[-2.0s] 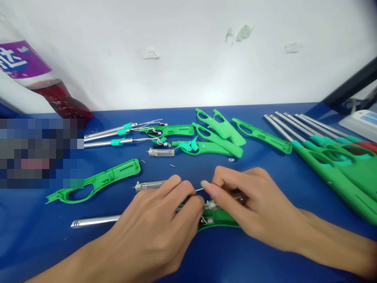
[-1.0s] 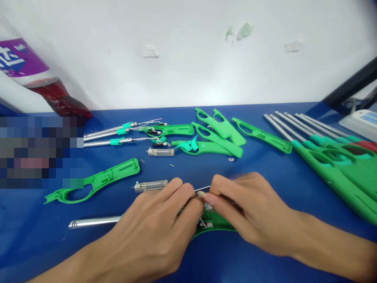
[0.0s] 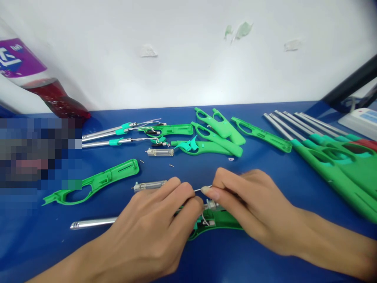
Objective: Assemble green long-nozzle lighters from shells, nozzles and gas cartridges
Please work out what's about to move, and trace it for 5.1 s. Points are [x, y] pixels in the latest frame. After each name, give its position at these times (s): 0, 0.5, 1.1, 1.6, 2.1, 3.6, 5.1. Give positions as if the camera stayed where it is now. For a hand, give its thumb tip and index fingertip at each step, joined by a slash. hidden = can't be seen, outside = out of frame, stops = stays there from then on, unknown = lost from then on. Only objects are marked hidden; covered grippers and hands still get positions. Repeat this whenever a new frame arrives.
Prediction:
green lighter body with long metal nozzle: [201, 222] [202, 223] [202, 223] [203, 223] [200, 222] [202, 222] [198, 214]
clear gas cartridge: [217, 204] [215, 209] [215, 210] [215, 211] [214, 206] [217, 213] [223, 194]
left hand: [182, 209]/[196, 211] [183, 212]/[196, 218] [184, 213]/[196, 221] [183, 214]/[197, 223] [192, 207]/[195, 217] [180, 215]/[198, 220] [187, 200]/[196, 201]
right hand: [207, 190]/[228, 206] [208, 196]/[221, 207] [209, 198]/[221, 210] [210, 199]/[220, 212] [209, 193]/[220, 205] [211, 197]/[222, 214] [218, 200]/[211, 194]

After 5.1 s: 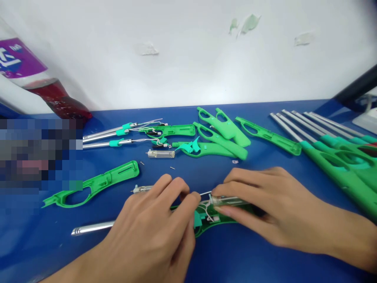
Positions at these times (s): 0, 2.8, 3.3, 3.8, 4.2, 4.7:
green lighter body with long metal nozzle: [200, 221] [209, 221] [212, 221] stops
clear gas cartridge: [227, 200] hidden [223, 213] stops
left hand: [188, 206]/[198, 208] [206, 223]/[203, 220] stops

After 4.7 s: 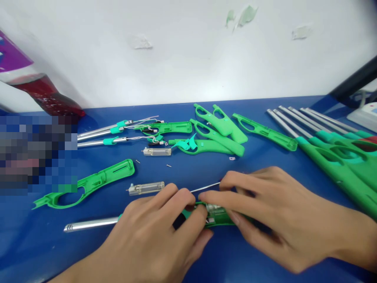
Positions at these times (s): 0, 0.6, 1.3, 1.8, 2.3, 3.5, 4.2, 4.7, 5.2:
green lighter body with long metal nozzle: [209, 219] [211, 219] [211, 219] [211, 219] [211, 222] stops
clear gas cartridge: [220, 210] [228, 208] stops
left hand: [203, 221]/[201, 216] [205, 220]/[211, 208] [204, 222]/[208, 207] [207, 224]/[211, 207] [211, 225]/[210, 206] [208, 231]/[208, 210] [207, 229]/[214, 206] stops
right hand: [236, 208]/[205, 199] [237, 193]/[208, 183] [236, 199]/[203, 188] [245, 167]/[222, 165] [230, 149]/[230, 140] [240, 144]/[234, 135] stops

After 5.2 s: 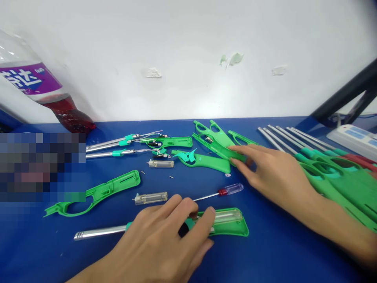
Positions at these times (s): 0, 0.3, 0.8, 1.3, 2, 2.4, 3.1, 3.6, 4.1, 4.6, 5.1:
green lighter body with long metal nozzle: [212, 229] [212, 229] [191, 227] [191, 227] [191, 227] [191, 227] [187, 232] stops
green lighter shell cover: [219, 149] [219, 149] [208, 163] [210, 164] [218, 188] [216, 199] [210, 227] [208, 226] stops
left hand: [207, 235]/[213, 215] [197, 227]/[212, 211] [155, 172]/[168, 138] [162, 170]/[176, 162] [176, 191]/[193, 187] [181, 221]/[194, 193] [190, 247]/[182, 226] [191, 248]/[180, 226] [191, 248]/[182, 226] [193, 246]/[182, 227] [192, 243]/[182, 226]
right hand: [237, 158]/[230, 149] [237, 159]/[231, 149] [235, 162]/[225, 161] [238, 160]/[227, 157] [230, 180]/[251, 206] [223, 199]/[207, 184] [215, 233]/[206, 216] stops

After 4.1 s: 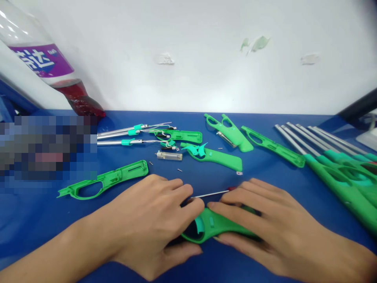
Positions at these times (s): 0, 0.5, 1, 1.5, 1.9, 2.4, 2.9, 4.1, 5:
green lighter body with long metal nozzle: [196, 227] [196, 227] [197, 225] [200, 215] [201, 202] [198, 200] [201, 213] [203, 214] [202, 202]
green lighter shell cover: [217, 223] [217, 223] [218, 221] [221, 211] [223, 198] [224, 198] [224, 209] [222, 212] [222, 202]
left hand: [197, 242]/[189, 219] [199, 241]/[189, 220] [198, 237]/[190, 220] [205, 229]/[193, 207] [195, 209]/[195, 192] [183, 199]/[190, 194] [192, 214]/[183, 216] [182, 212]/[186, 214] [185, 196]/[188, 200]
right hand: [224, 229]/[214, 212] [223, 229]/[213, 212] [224, 229]/[214, 212] [224, 218]/[216, 203] [227, 205]/[218, 190] [228, 205]/[220, 190] [229, 216]/[221, 205] [225, 215]/[214, 198] [230, 208]/[222, 191]

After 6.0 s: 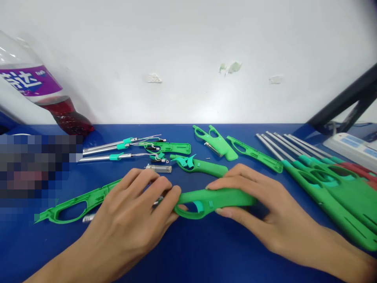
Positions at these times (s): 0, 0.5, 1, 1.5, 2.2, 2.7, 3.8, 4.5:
green lighter body with long metal nozzle: [187, 205] [191, 209] [192, 218] [199, 214] [204, 227] [206, 192] [203, 216] [204, 228]
green lighter shell cover: [212, 199] [213, 206] [215, 214] [223, 209] [228, 229] [229, 201] [227, 221] [231, 231]
left hand: [176, 200]/[178, 194] [185, 206]/[191, 190] [190, 210]/[194, 209] [186, 213]/[201, 196] [190, 224]/[199, 202] [156, 180]/[180, 163] [161, 205]/[190, 193] [172, 229]/[196, 209]
right hand: [220, 205]/[208, 192] [219, 214]/[212, 210] [212, 229]/[209, 212] [216, 220]/[209, 213] [211, 254]/[211, 233] [217, 212]/[207, 186] [212, 238]/[196, 205] [221, 262]/[203, 239]

